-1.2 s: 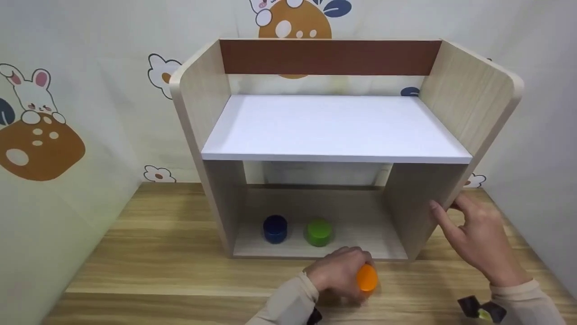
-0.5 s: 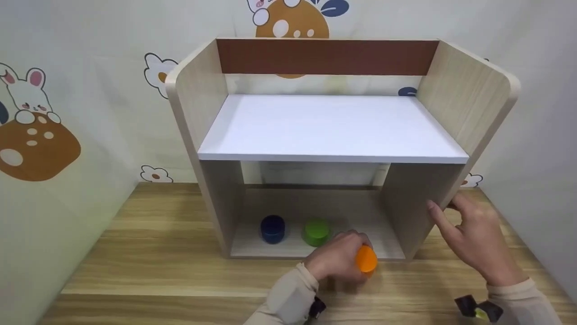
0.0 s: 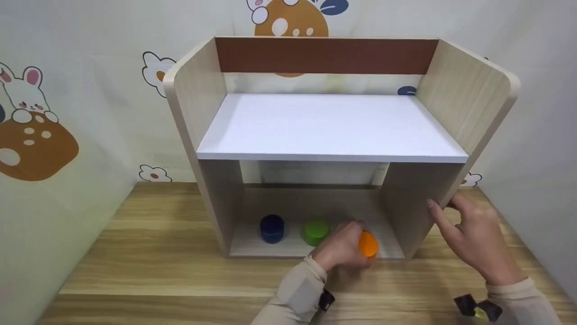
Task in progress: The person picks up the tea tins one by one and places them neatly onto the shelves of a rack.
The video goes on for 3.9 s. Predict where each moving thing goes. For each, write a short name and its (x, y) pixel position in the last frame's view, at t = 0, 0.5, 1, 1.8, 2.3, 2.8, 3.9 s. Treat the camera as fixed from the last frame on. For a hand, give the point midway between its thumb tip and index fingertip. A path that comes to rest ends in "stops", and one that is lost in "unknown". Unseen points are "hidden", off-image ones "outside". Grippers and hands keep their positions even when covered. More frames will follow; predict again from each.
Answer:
orange tea tin: (367, 245) (368, 234) stops
left hand: (366, 255) (366, 243) (366, 238) (363, 239) (360, 241) (361, 240) (370, 227)

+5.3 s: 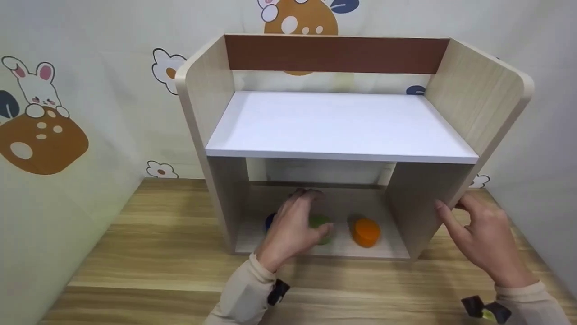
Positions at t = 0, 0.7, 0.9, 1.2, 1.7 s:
left hand: (323, 214) (281, 217) (276, 218) (266, 219) (234, 209)
right hand: (435, 202) (458, 190) (466, 187) (481, 182) (502, 177)

